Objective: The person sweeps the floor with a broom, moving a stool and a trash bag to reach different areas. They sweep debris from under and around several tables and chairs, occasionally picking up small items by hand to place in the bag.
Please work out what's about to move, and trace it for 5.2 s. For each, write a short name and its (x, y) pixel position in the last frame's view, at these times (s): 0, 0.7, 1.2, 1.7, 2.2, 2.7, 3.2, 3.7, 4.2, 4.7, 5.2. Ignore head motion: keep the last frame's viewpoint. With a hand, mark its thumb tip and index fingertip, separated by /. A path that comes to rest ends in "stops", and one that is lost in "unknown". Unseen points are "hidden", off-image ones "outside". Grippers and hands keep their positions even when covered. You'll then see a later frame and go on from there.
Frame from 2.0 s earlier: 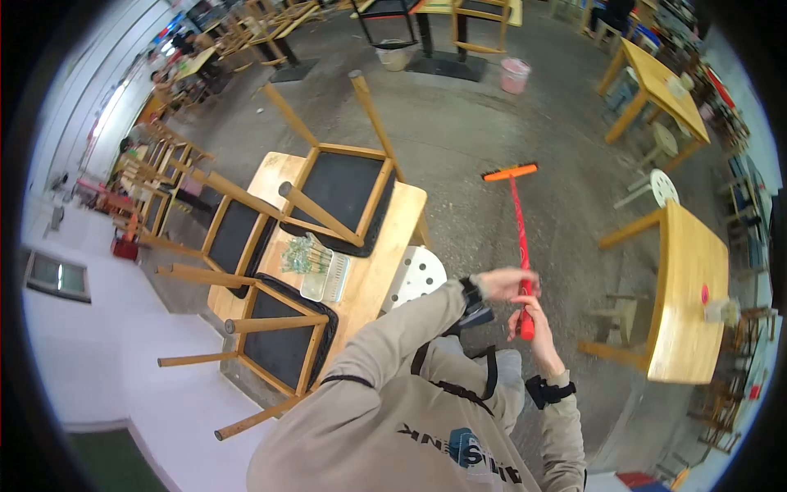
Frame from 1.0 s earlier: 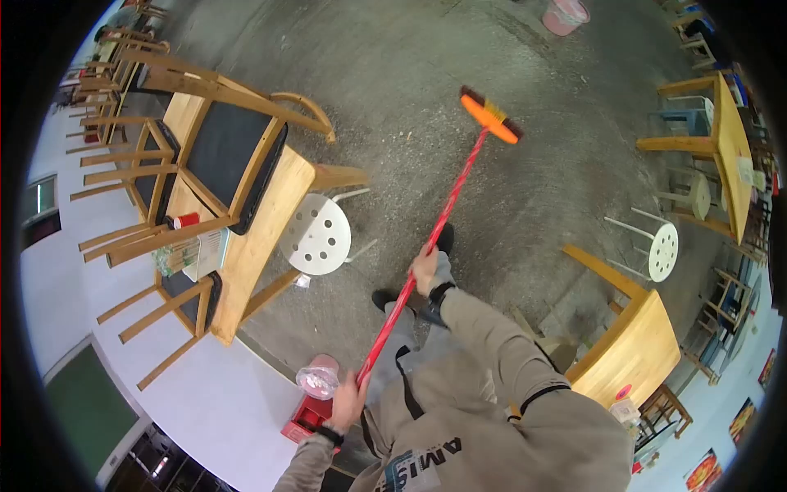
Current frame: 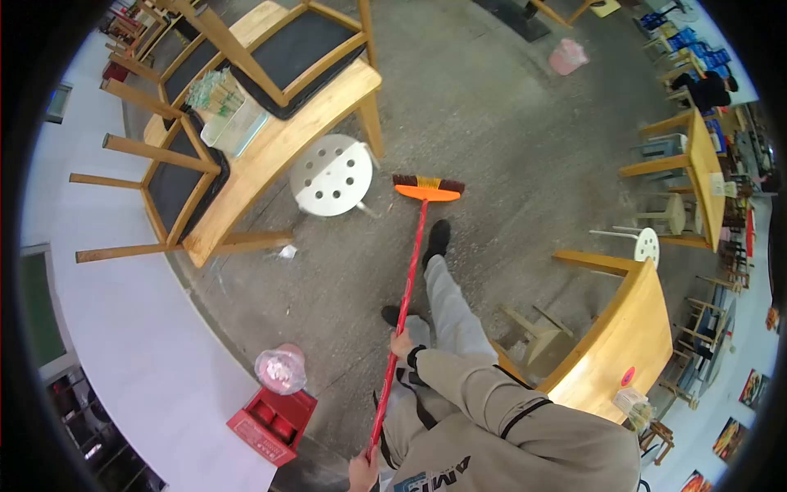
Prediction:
broom with red handle and orange head: (408, 289) (458, 124) (465, 201) (507, 109) (477, 167) (509, 91) (460, 198) (537, 129) (544, 139) (551, 150) (497, 203)
left hand: (377, 449)/(372, 459) (465, 201)/(455, 222) (528, 359)/(511, 374) (516, 175)/(501, 196) (489, 304)/(474, 321) (509, 137)/(497, 154) (487, 346)/(473, 365) (509, 154)/(494, 162) unknown
right hand: (388, 330)/(398, 327) (447, 146)/(446, 144) (453, 281)/(452, 288) (485, 131)/(485, 137) (455, 218)/(454, 226) (492, 115)/(493, 116) (445, 234)/(444, 239) (522, 141)/(521, 145) unknown

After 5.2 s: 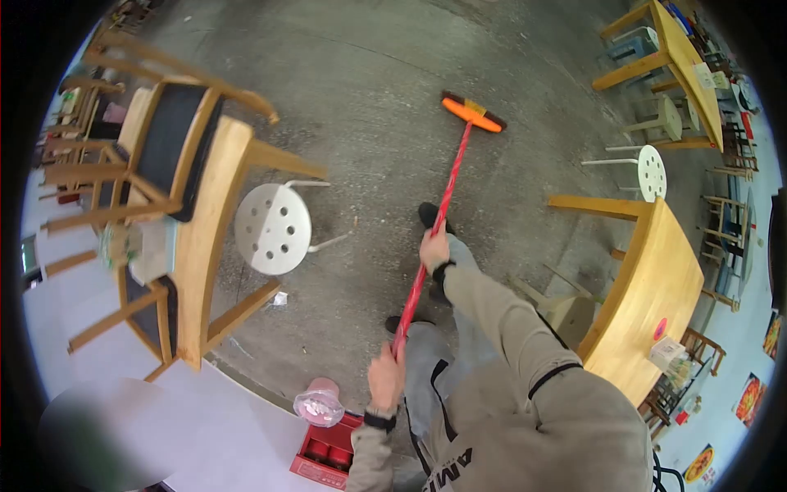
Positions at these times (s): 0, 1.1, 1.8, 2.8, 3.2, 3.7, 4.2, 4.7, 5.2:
broom with red handle and orange head: (444, 209) (374, 374) (376, 436) (298, 438) (236, 482) (263, 475) (262, 447) (280, 442) (271, 458)
left hand: (404, 345)/(394, 354) outside outside outside outside outside outside outside outside
right hand: (429, 230)/(446, 218) (369, 378)/(376, 380) (376, 431)/(386, 437) (305, 404)/(307, 409) (237, 460)/(240, 463) (262, 452)/(266, 455) (268, 423)/(270, 424) (284, 410)/(289, 414) (277, 452)/(285, 448)

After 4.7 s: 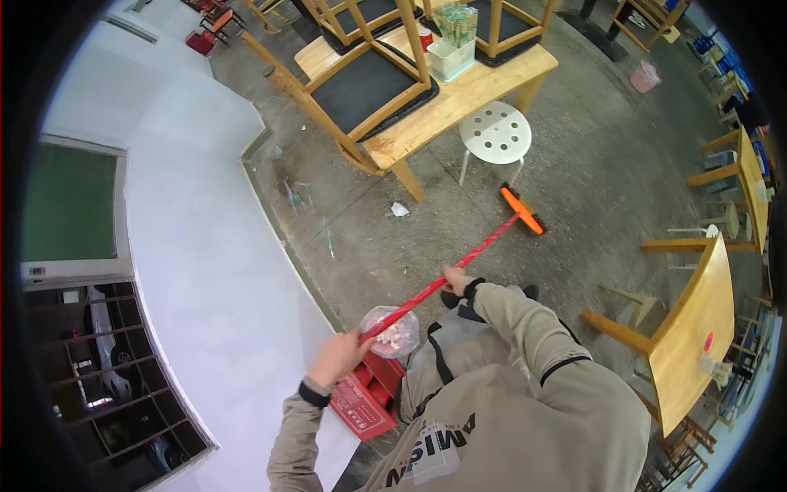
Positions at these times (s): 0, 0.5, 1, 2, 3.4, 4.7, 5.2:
broom with red handle and orange head: (453, 273) (393, 309) (450, 289) (543, 114) (505, 168) (497, 170) (499, 251)
white round stool with holes: (496, 133) (496, 133) (496, 133) (496, 133) (513, 146) (585, 128) (583, 132)
left hand: (371, 341)/(356, 341) (342, 421)/(328, 424) (448, 434)/(446, 443) (486, 95)/(489, 104) (546, 87)/(514, 93) (480, 69)/(442, 68) (469, 430)/(442, 417)
right hand: (440, 264)/(438, 274) (378, 321)/(388, 323) (436, 318)/(443, 323) (593, 245)/(591, 252) (539, 137)/(542, 146) (599, 138)/(605, 137) (491, 284)/(484, 305)

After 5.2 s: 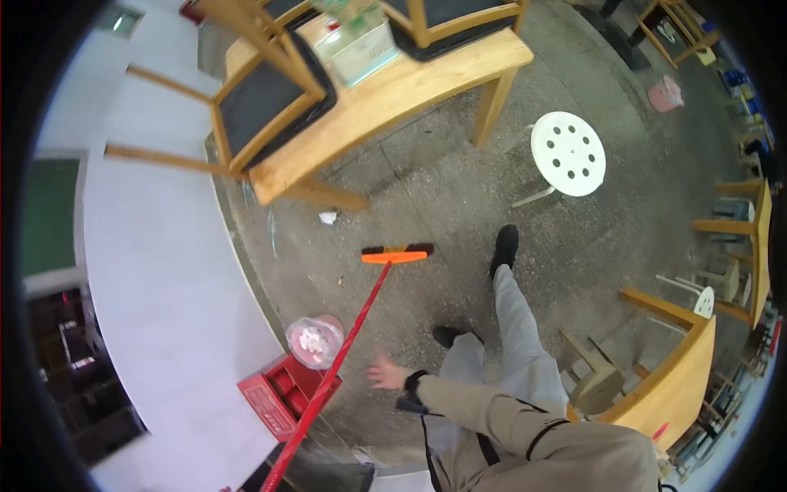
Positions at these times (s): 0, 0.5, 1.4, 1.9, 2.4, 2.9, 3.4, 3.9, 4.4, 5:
broom with red handle and orange head: (350, 338) (374, 307) (404, 265) (393, 347) (397, 293) (398, 311) (374, 335) (256, 402) (272, 391) (235, 370)

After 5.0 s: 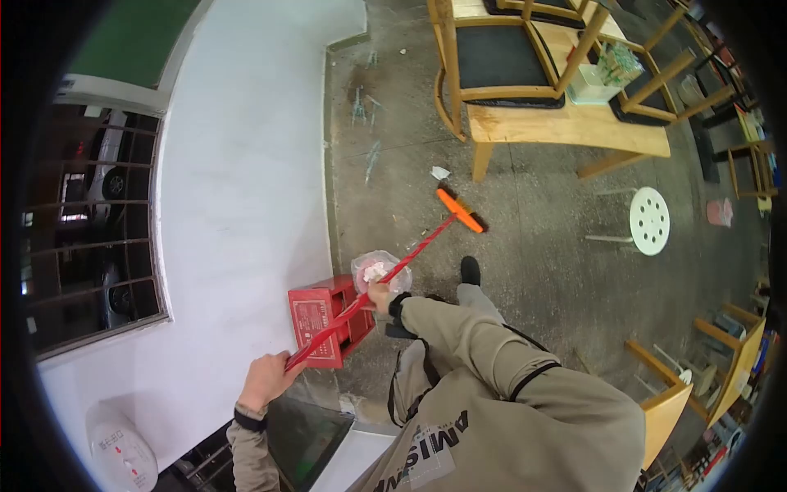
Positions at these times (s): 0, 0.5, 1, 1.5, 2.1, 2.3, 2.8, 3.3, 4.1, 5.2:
broom with red handle and orange head: (386, 279) (361, 270) (353, 223) (258, 166) (296, 161) (318, 157) (295, 153) (318, 118) (287, 181) (239, 141)
left hand: (304, 364)/(290, 364) (259, 360)/(244, 360) (257, 237)/(245, 232) (176, 179)/(166, 172) (202, 188)/(191, 187) (229, 186)/(217, 190) (218, 221)/(212, 231) (242, 280)/(245, 274) (321, 331)/(318, 328) (271, 277)/(272, 276)
right hand: (370, 276)/(363, 287) (349, 269)/(341, 282) (375, 222)/(369, 221) (279, 163)/(277, 163) (310, 168)/(305, 168) (324, 171)/(318, 174) (301, 175)/(299, 188) (314, 117)/(313, 127) (281, 179)/(288, 184) (232, 142)/(234, 140)

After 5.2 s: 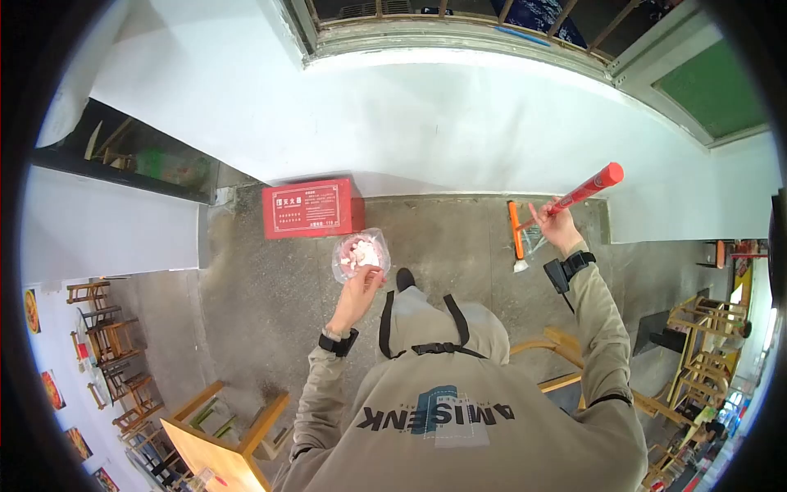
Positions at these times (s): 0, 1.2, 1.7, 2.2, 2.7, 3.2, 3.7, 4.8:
broom with red handle and orange head: (551, 212) (555, 197) (615, 212) (611, 224) (547, 255) (429, 409) (446, 409) hidden
left hand: (379, 277)/(379, 270) (487, 250)/(476, 242) (501, 235)/(493, 226) (468, 225)/(467, 216) (494, 315)/(535, 265) (442, 399)/(436, 397) (478, 397)/(464, 395) unknown
right hand: (552, 197)/(554, 207) (580, 186)/(579, 187) (635, 206)/(635, 205) (623, 217)/(620, 211) (547, 272)/(544, 271) (393, 423)/(392, 411) (322, 452)/(319, 447) unknown

